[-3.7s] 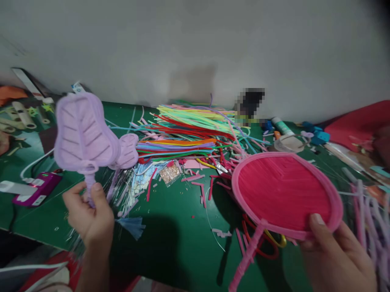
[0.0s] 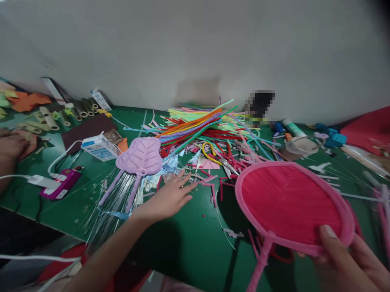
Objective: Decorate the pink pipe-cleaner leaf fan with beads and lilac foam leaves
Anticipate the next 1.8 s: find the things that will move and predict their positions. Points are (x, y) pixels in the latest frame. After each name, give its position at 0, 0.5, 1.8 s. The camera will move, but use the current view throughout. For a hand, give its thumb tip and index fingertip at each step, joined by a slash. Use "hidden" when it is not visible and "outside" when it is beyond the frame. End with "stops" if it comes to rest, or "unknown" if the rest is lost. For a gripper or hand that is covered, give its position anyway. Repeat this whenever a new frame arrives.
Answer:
pink pipe-cleaner leaf fan: (292, 207) hidden (250, 199)
large lilac leaf fan with blue tassel: (140, 157) (140, 157) (129, 151)
left hand: (189, 193)/(197, 182) (195, 183)/(189, 165) (122, 161)/(131, 140)

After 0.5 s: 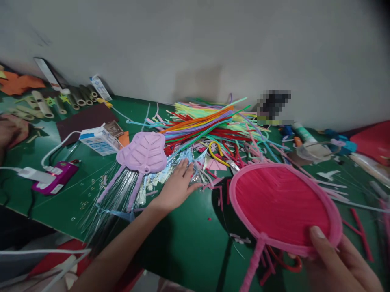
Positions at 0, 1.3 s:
large lilac leaf fan with blue tassel: (143, 154) (134, 146)
left hand: (202, 184)/(195, 164) (126, 157)/(136, 134)

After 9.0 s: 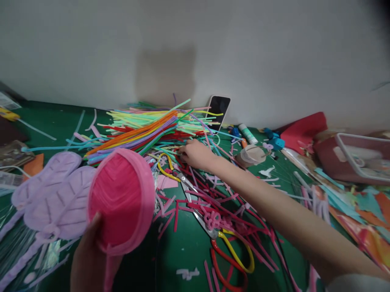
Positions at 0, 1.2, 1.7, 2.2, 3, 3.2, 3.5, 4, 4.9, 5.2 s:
pink pipe-cleaner leaf fan: (121, 203) hidden (106, 194) (112, 192) (181, 219) stops
right hand: (184, 154)/(181, 153) (217, 210)/(217, 205) (183, 179)/(183, 174) (153, 159)/(156, 157) (191, 267)/(187, 256) (176, 290)/(169, 285) outside outside outside outside

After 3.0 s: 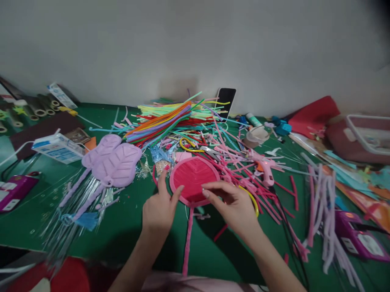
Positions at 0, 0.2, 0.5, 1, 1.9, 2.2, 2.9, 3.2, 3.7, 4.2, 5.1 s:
small pearl bead: hidden hidden hidden hidden hidden hidden (194, 213) (195, 210) (196, 203) (193, 201) (196, 202)
left hand: (183, 187)/(169, 175) (189, 197)/(187, 210) (191, 210)/(189, 216) (198, 225)/(193, 234) (203, 226)/(199, 231) (203, 224)/(199, 231) (197, 215)/(195, 202) (199, 212)/(193, 198) (183, 207)/(177, 206) (180, 199)/(174, 188) (197, 200)/(186, 191)
right hand: (203, 192)/(200, 188) (193, 203)/(188, 201) (194, 217)/(189, 212) (199, 231)/(192, 222) (204, 232)/(202, 232) (203, 228)/(200, 228) (224, 219)/(225, 229) (200, 218)/(197, 208) (196, 204)/(195, 200) (194, 202)/(192, 197) (198, 202)/(197, 202)

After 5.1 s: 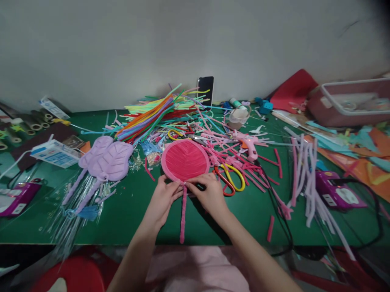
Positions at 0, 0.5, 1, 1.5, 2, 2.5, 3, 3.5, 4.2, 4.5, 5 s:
pink pipe-cleaner leaf fan: (185, 162) (176, 159) (180, 144) (183, 144) (182, 145) (182, 146) (181, 148) (181, 147) (180, 150) (175, 154) (157, 162)
small pearl bead: (185, 183) (179, 180) (184, 168) (188, 168) (187, 169) (187, 170) (187, 170) (188, 171) (188, 172) (188, 176) hidden
left hand: (183, 180)/(174, 175) (176, 176)/(166, 172) (181, 166)/(170, 158) (190, 172)/(181, 161) (191, 172)/(185, 166) (191, 172)/(185, 165) (190, 174)/(183, 163) (190, 177)/(185, 165) (179, 168)/(182, 167) (173, 172)/(174, 170) (158, 177)/(159, 176)
right hand: (187, 183)/(185, 183) (197, 180)/(196, 176) (188, 178)/(178, 187) (189, 178)/(185, 186) (188, 180)/(183, 189) (187, 180)/(184, 191) (193, 176)/(196, 174) (191, 173)/(189, 172) (193, 174)/(190, 171) (190, 177)/(189, 176) (203, 184)/(199, 181)

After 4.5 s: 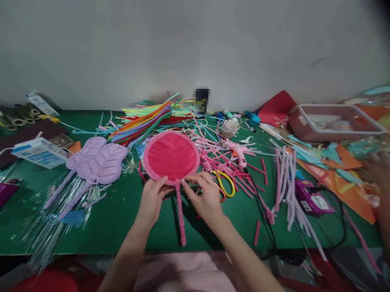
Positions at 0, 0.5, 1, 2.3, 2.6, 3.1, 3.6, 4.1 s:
pink pipe-cleaner leaf fan: (171, 158) (152, 165) (173, 178) stops
light pink pipe cleaner: hidden hidden hidden (193, 184) (193, 199) (199, 197) (202, 200) (221, 195)
left hand: (169, 176)/(170, 174) (154, 181)/(154, 179) (162, 188)/(157, 202) (163, 177)/(172, 173) (170, 196)/(169, 195) (167, 197)/(169, 197) (164, 199)/(165, 204) (185, 216)/(180, 221)
right hand: (185, 182)/(184, 180) (196, 188)/(193, 186) (214, 180)/(211, 178) (229, 183)/(223, 178) (187, 203)/(184, 197) (201, 197)/(199, 201) (201, 201)/(200, 201) (187, 204)/(181, 201)

